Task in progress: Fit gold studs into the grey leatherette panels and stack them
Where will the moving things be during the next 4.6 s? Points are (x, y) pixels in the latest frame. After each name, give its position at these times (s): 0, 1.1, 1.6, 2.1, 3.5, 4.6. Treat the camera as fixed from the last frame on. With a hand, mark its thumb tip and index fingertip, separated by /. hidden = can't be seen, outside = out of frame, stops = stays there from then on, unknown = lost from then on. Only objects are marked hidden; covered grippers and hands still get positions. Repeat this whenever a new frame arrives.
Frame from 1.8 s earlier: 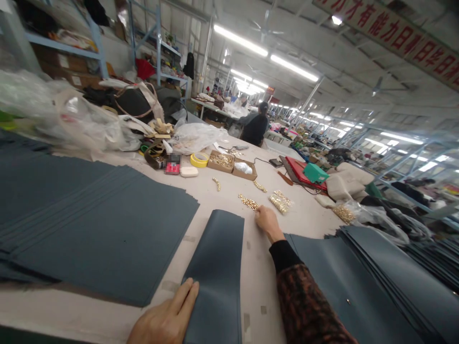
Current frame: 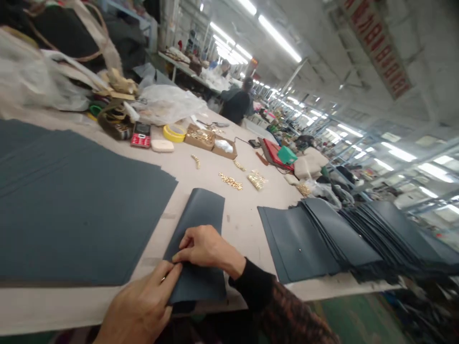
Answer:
grey leatherette panel: (199, 247) (290, 238) (286, 238) stops
grey leatherette panel: (90, 215) (90, 215) (90, 215) (90, 215) (90, 215) (84, 304)
right hand: (179, 257)/(185, 250) (323, 241)/(320, 231) (315, 241)/(313, 234) (297, 237)/(294, 229) (132, 277)/(121, 269) (123, 276)/(123, 278)

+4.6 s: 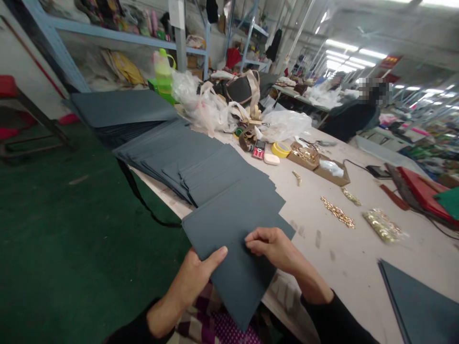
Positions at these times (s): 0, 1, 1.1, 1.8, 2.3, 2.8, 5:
grey leatherette panel: (237, 248) (288, 251) (290, 252) (292, 257) (295, 258) (301, 256) (423, 320)
left hand: (226, 246)/(226, 239) (256, 267)/(277, 245) (256, 268)/(277, 248) (256, 265)/(277, 253) (261, 265)/(278, 252) (266, 278)/(280, 258) (300, 292)/(304, 267)

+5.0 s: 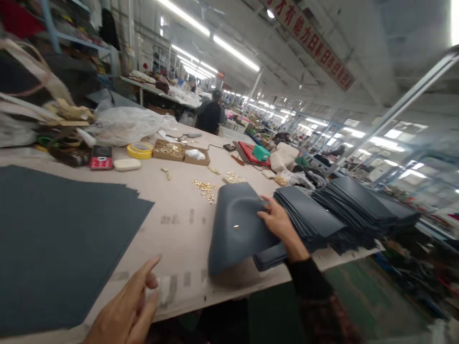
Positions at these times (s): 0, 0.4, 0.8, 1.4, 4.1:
grey leatherette panel: (239, 226) (262, 229) stops
grey leatherette panel: (65, 241) (65, 241) (65, 241) (44, 256) (173, 255)
gold stud: (236, 226) (253, 231) (269, 236) stops
left hand: (156, 284)/(161, 257) (142, 289)/(139, 248) (108, 316)/(115, 261) outside (104, 317)/(139, 271)
right hand: (262, 213)/(262, 197) (247, 226)/(246, 222) (103, 311)/(93, 322) (54, 260)/(49, 270) (206, 198)/(208, 200)

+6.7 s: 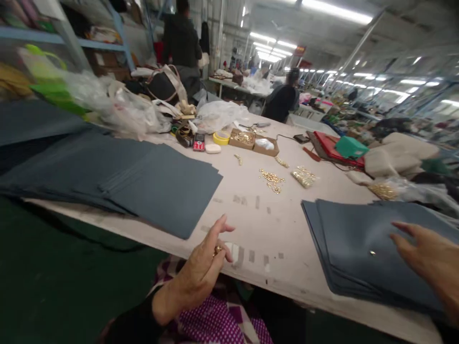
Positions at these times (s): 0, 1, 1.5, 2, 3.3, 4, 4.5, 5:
grey leatherette panel: (166, 188) (166, 188) (166, 188) (166, 188) (187, 240) (228, 222) hidden hidden

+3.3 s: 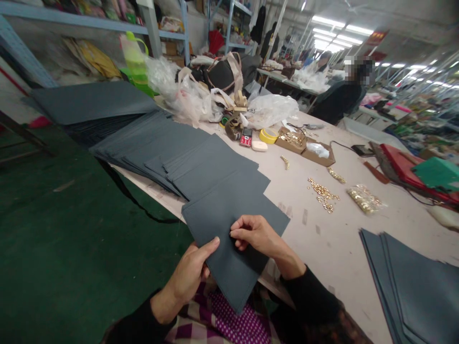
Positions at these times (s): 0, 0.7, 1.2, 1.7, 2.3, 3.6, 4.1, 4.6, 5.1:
grey leatherette panel: (233, 239) (275, 230) hidden hidden (271, 228) (279, 227) outside outside (375, 243)
gold stud: (232, 232) hidden hidden hidden hidden (267, 232) outside (457, 317) hidden
left hand: (219, 240)/(218, 252) (238, 248)/(255, 229) unknown
right hand: (229, 233)/(233, 233) (288, 207)/(284, 206) (313, 188)/(307, 188) (318, 183)/(313, 186) (256, 229)/(253, 233) (277, 222)/(285, 207) outside outside (430, 280)/(427, 273)

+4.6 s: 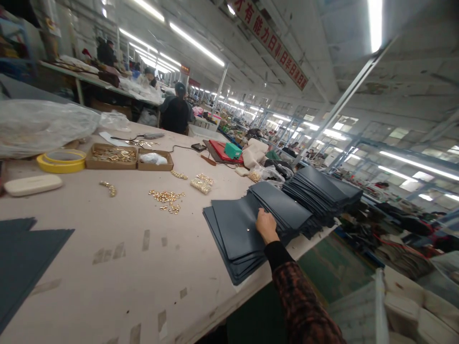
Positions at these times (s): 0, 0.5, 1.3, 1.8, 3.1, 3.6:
grey leatherette panel: (240, 227) (117, 273) stops
grey leatherette panel: (25, 272) (25, 272) (25, 272) (53, 336) (91, 298) (125, 295)
gold stud: (248, 229) hidden hidden hidden (236, 240) (236, 240)
right hand: (263, 219)/(262, 214) (233, 222)/(233, 216) unknown

